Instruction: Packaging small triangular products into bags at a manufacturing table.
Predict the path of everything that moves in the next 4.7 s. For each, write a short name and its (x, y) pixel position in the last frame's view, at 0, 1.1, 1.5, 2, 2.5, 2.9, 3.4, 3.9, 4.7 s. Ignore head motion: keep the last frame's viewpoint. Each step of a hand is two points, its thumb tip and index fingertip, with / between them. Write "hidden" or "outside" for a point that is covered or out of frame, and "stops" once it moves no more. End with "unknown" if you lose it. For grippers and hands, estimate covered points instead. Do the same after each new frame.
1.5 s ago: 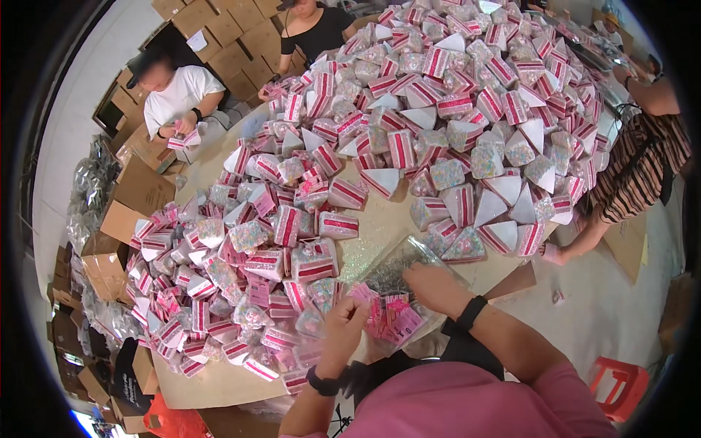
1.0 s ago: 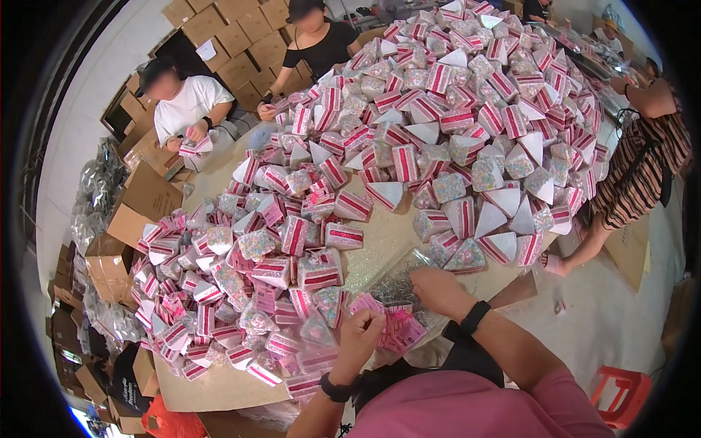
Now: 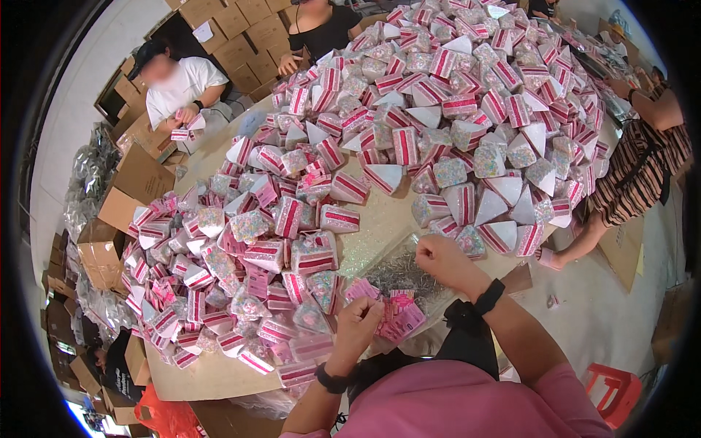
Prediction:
pink paper tag: hidden hidden hidden hidden hidden (394, 311) (375, 289) (379, 297) (407, 296)
small metal tag chain: (415, 251) (410, 258) (402, 272) (390, 286) (391, 291) (386, 292) (388, 289) (392, 304) hidden
left hand: (381, 305)/(381, 313) (380, 300)/(384, 307) (368, 293)/(372, 300) (374, 290)/(384, 291) (381, 305)/(391, 300) (381, 302)/(380, 295) (379, 300)/(377, 303) (384, 324)/(390, 302) (400, 308)/(400, 313)
right hand: (421, 256)/(424, 256) (414, 258)/(409, 255) (408, 268)/(412, 267) (401, 281)/(404, 279) (398, 285)/(398, 285) (401, 284)/(399, 285) (393, 287)/(390, 295) (393, 315)/(394, 325) (417, 323)/(417, 312)

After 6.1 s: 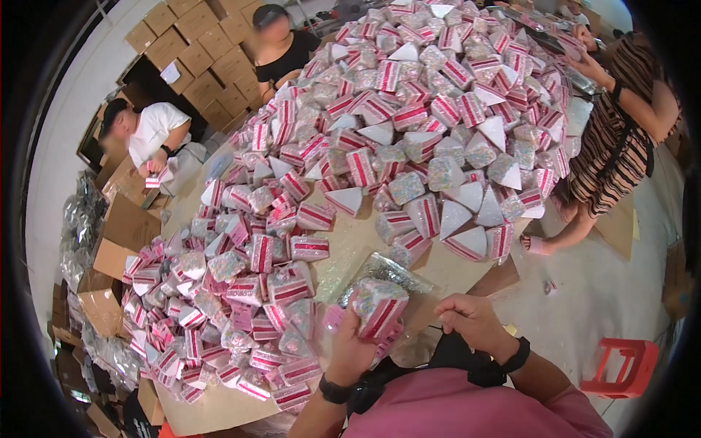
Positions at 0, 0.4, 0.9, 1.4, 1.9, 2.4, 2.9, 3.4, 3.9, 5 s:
glittery cake-slice pouch with pink stripes: (379, 308) (363, 301) (359, 305) (361, 307) (363, 309) (367, 306) (368, 308) (250, 279) hidden hidden
small metal tag chain: (435, 320) (391, 320) hidden hidden hidden hidden hidden hidden hidden hidden
left hand: (371, 318)/(370, 294) (382, 322)/(349, 289) (386, 324)/(337, 294) (391, 326)/(339, 297) (392, 325)/(339, 301) (396, 322)/(343, 297) (395, 324)/(343, 298) (262, 307)/(255, 291) (355, 340)/(352, 328) (346, 291)/(343, 287)
right hand: (442, 316)/(436, 314) (401, 329)/(395, 319) (398, 327)/(395, 318) (402, 327)/(403, 322) (403, 321)/(407, 322) (405, 315)/(408, 315) (396, 310)/(390, 280) (389, 360)/(369, 344) (599, 390)/outside (393, 304)/(398, 309)

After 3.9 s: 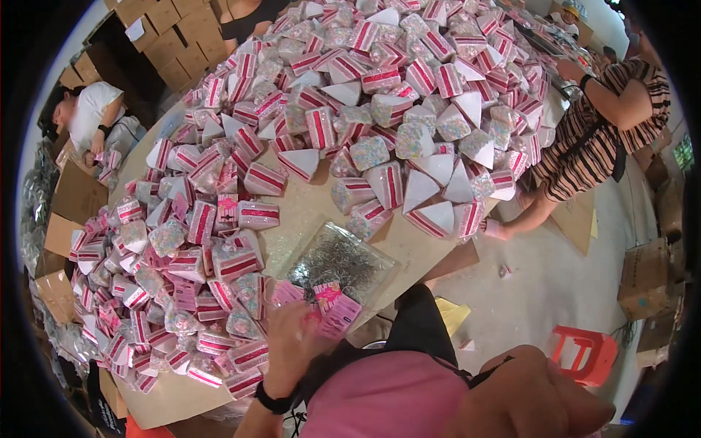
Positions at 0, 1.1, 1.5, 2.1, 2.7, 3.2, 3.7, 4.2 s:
small metal tag chain: hidden hidden (313, 264) (328, 261) (354, 260) (342, 283) (320, 279) (328, 273)
left hand: (307, 322)/(303, 309) (296, 266)/(292, 261) (299, 267)/(297, 263) (306, 279)/(304, 271) (342, 296)/(347, 287) (304, 286)/(306, 289) (316, 282)/(317, 284) (323, 288)/(325, 275)
right hand: (623, 387)/outside (349, 282)/(354, 287) (324, 268)/(321, 263) (335, 253)/(331, 253) (362, 259)/(356, 260) (346, 271)/(344, 267) (326, 279)/(324, 277) (341, 256)/(344, 255)

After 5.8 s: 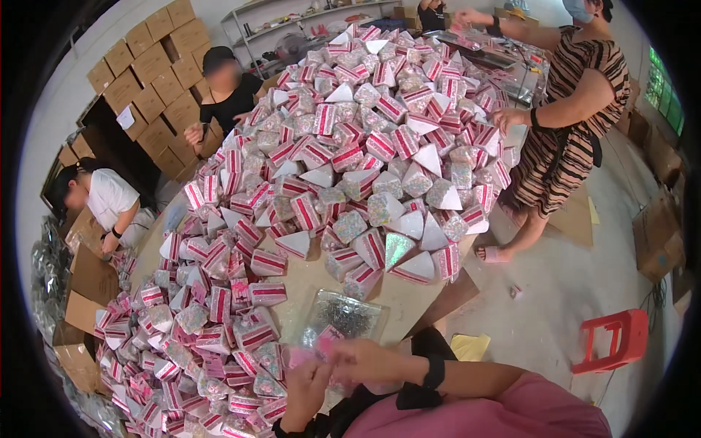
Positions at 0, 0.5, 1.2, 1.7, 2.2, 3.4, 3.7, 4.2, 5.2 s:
glittery cake-slice pouch with pink stripes: (361, 281) (361, 281) (343, 263) (323, 270) (310, 345) (327, 387) (355, 380) (365, 387) (356, 411)
pink paper tag: (329, 346) hidden hidden (437, 344) (405, 372) (404, 366) (406, 373) (408, 385) hidden
left hand: (329, 366)/(328, 371) (351, 355)/(355, 367) (365, 289)/(345, 272) (327, 290)/(302, 274) (273, 344)/(306, 325) (314, 369)/(328, 361) (367, 384)/(353, 350) (368, 385)/(362, 378) (352, 384)/(368, 391)
right hand: (334, 370)/(332, 367) (374, 367)/(372, 361) (432, 332)/(431, 334) (424, 327)/(422, 328) (384, 352)/(377, 353) (385, 341)/(371, 337) (379, 357)/(365, 334) (377, 377)/(362, 367) (363, 390)/(360, 381)

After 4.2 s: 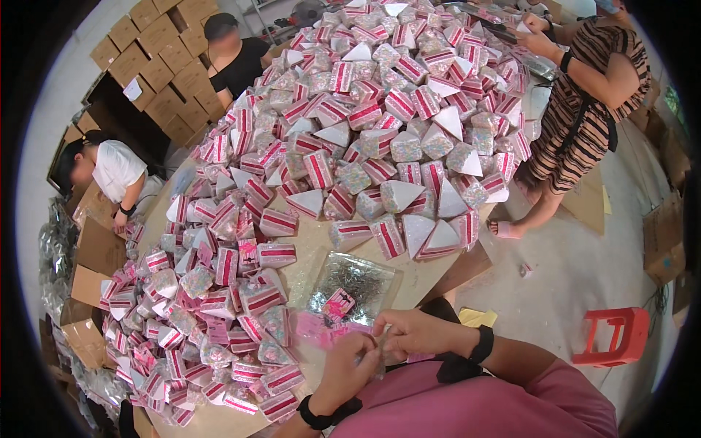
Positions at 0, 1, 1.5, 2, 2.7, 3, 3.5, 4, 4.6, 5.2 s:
glittery cake-slice pouch with pink stripes: (375, 357) (365, 382) (365, 388) (365, 387) (368, 377) (364, 386) (368, 379) (363, 389) (360, 372) (369, 383)
pink paper tag: (419, 357) hidden hidden hidden hidden hidden hidden hidden (411, 374) (406, 377)
left hand: (378, 355)/(372, 347) (361, 353)/(377, 362) (364, 358)/(379, 366) (367, 357)/(379, 367) (363, 350)/(368, 358) (373, 357)/(377, 349) (370, 351)/(374, 356) (356, 360)/(375, 363) (367, 370)/(360, 351) (362, 372)/(360, 366)
right hand: (388, 346)/(373, 335) (372, 360)/(370, 350) (378, 371)/(362, 357) (370, 359)/(371, 355) (373, 353)/(374, 342) (375, 359)/(373, 353) (374, 352)/(371, 347) (383, 342)/(377, 340) (374, 361)/(361, 360) (368, 367)/(358, 359)

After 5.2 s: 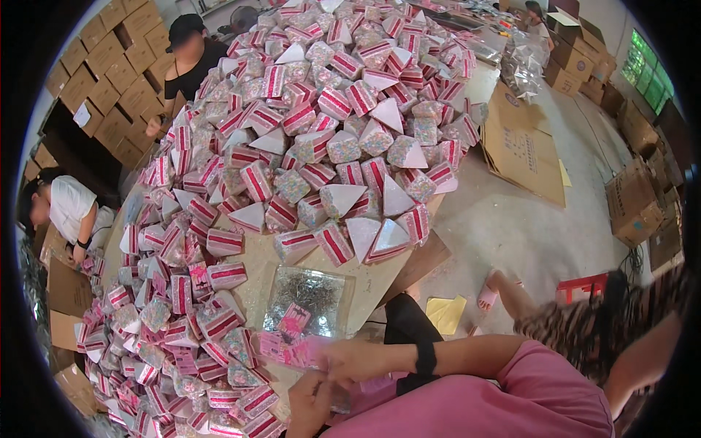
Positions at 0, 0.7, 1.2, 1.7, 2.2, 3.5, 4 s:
glittery cake-slice pouch with pink stripes: (338, 396) (341, 403) (275, 368) (275, 365) (279, 364) (283, 362) (285, 361)
left hand: (330, 385)/(328, 379) (328, 393)/(346, 382) (263, 377)/(262, 364) (265, 375)/(262, 363) (274, 374)/(265, 364) (282, 371)/(270, 363) (282, 370)/(272, 363)
right hand: (334, 380)/(323, 373) (344, 363)/(339, 359) (317, 377)/(304, 369) (317, 375)/(308, 366) (312, 373)/(309, 364) (317, 369)/(316, 362) (318, 367)/(319, 363)

